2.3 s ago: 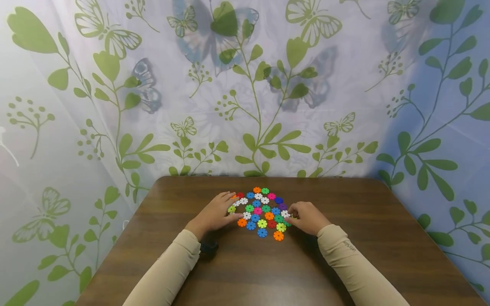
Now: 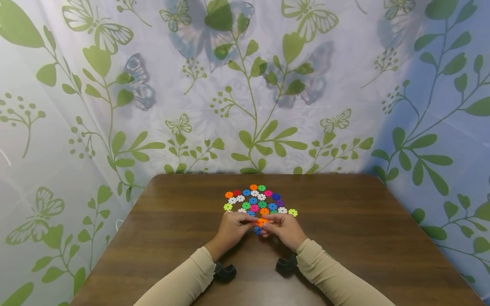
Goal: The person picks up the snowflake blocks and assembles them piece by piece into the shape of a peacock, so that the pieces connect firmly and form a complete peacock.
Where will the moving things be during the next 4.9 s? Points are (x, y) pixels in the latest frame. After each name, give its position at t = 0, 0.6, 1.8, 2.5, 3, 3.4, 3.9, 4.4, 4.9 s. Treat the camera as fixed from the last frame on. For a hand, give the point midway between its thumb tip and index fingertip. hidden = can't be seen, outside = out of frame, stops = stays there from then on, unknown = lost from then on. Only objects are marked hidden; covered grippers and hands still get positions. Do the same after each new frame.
orange snowflake block: (256, 221) (245, 210) (251, 215) (255, 220) (255, 220) (256, 222) (252, 215) stops
orange snowflake block: (262, 223) (252, 211) (256, 217) (260, 225) (260, 226) (260, 228) (258, 221) stops
light blue snowflake block: (258, 230) (258, 230) (267, 217) (264, 220) (264, 221) (263, 223) (259, 216) stops
left hand: (261, 223) (251, 210) (255, 215) (259, 219) (260, 220) (261, 223) (257, 216) (252, 212) (254, 214)
right hand: (266, 223) (266, 224) (270, 217) (268, 220) (267, 222) (267, 223) (272, 215) (277, 225) (278, 230)

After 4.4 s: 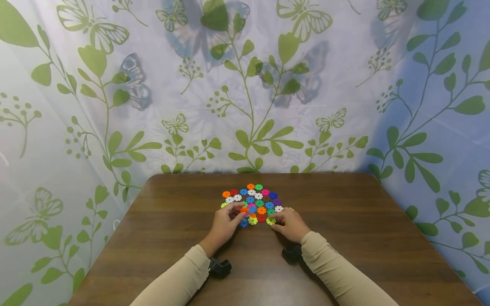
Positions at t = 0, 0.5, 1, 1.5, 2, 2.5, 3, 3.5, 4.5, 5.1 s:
orange snowflake block: (244, 210) (246, 213) (247, 213) (249, 214) (252, 218) (252, 218) (252, 219) (243, 209) (247, 213) (253, 217)
orange snowflake block: (250, 215) (252, 218) (253, 220) (252, 221) (254, 226) (254, 226) (254, 227) (246, 217) (249, 221) (250, 226)
light blue snowflake block: (252, 210) (254, 213) (255, 215) (255, 216) (258, 223) (258, 224) (258, 226) (250, 214) (253, 220) (255, 225)
yellow snowflake block: (271, 221) (271, 226) (272, 223) (266, 213) (260, 218) (259, 219) (260, 222) (250, 208) (255, 215) (258, 222)
green snowflake block: hidden hidden hidden hidden hidden hidden hidden (276, 221) (270, 217) (260, 218)
left hand: (249, 210) (251, 213) (252, 214) (252, 214) (256, 219) (257, 220) (258, 221) (248, 209) (251, 213) (256, 219)
right hand: (273, 223) (275, 228) (273, 225) (270, 215) (264, 219) (264, 220) (263, 222) (279, 215) (272, 217) (264, 218)

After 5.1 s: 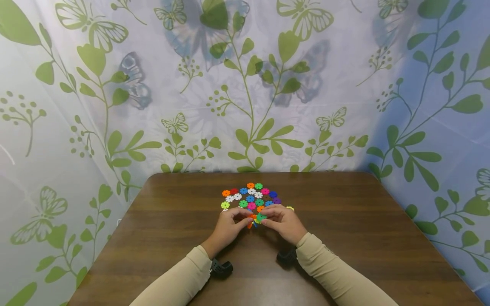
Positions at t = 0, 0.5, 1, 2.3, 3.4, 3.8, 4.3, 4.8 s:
white snowflake block: hidden hidden hidden (280, 211) (266, 214) (262, 216) (258, 220) (258, 214)
right hand: (264, 218) (263, 219) (263, 221) (283, 217) (270, 214) (266, 216) (263, 221) (267, 212)

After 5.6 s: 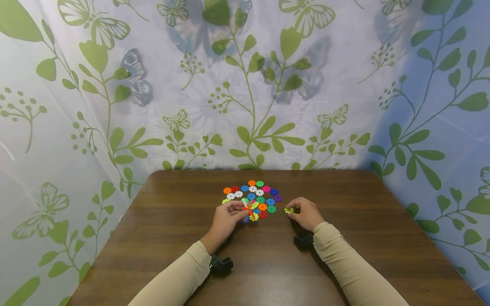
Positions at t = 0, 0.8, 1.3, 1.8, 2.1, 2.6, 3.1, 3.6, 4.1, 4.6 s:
yellow snowflake block: (289, 210) (268, 214) (263, 216) (264, 217) (263, 215) (263, 215) (263, 217) (261, 217) stops
right hand: (291, 213) (273, 215) (268, 217) (268, 217) (267, 216) (268, 215) (267, 217) (267, 217) (280, 208) (280, 217)

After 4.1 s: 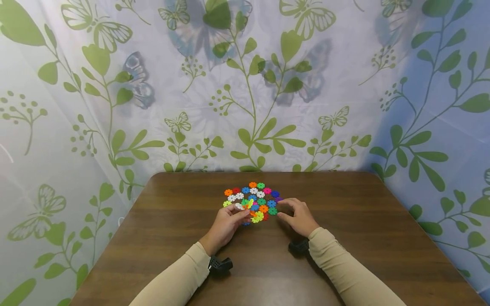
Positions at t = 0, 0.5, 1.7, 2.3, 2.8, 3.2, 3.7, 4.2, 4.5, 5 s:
light blue snowflake block: (255, 207) (256, 209) (258, 214) stops
yellow snowflake block: (250, 203) (252, 205) (253, 209) stops
green snowflake block: (273, 211) (273, 214) (266, 213) stops
purple snowflake block: (279, 200) (279, 200) (279, 200) (279, 200) (279, 200) (279, 200) (279, 200) (279, 200) (280, 201) (282, 212)
right hand: (281, 209) (280, 219) (271, 214) (270, 214) (268, 217) (268, 215) (279, 205) (286, 204) (284, 210) (285, 213)

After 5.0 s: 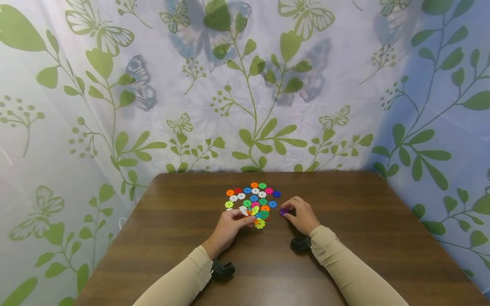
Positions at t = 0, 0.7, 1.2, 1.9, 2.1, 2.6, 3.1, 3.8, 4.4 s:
light blue snowflake block: (259, 216) (259, 217) (261, 220) (261, 224) (260, 226) (260, 222) (261, 219) stops
yellow snowflake block: (255, 210) (255, 211) (258, 215) (258, 219) (258, 220) (257, 216) stops
yellow snowflake block: (260, 224) (260, 225) (259, 229) (258, 232) (257, 235) (258, 230) stops
green snowflake block: (264, 215) (264, 216) (266, 221) (266, 225) (265, 228) (266, 223) stops
purple snowflake block: (283, 212) (271, 207) (267, 212) (265, 216) (265, 217) (265, 212) stops
right hand: (286, 213) (275, 207) (271, 210) (269, 215) (268, 217) (270, 210) (286, 196) (279, 201) (279, 199)

